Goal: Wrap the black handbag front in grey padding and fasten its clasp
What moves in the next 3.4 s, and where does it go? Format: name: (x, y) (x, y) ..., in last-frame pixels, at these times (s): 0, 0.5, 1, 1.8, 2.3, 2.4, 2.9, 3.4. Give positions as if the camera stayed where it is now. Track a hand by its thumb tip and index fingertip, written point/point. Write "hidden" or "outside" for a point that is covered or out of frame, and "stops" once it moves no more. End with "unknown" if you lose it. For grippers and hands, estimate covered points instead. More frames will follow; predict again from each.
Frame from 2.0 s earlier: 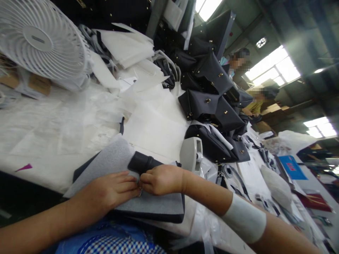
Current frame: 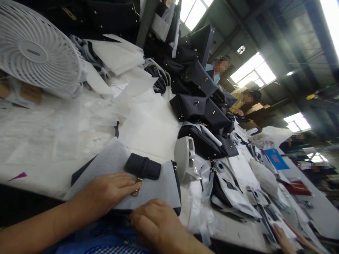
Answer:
right hand: (135, 226)/(130, 224) (167, 245)/(160, 251) outside (140, 182)/(138, 181) (142, 183)/(142, 180) (141, 183)/(143, 177) (139, 179)/(144, 178) (136, 176)/(144, 178)

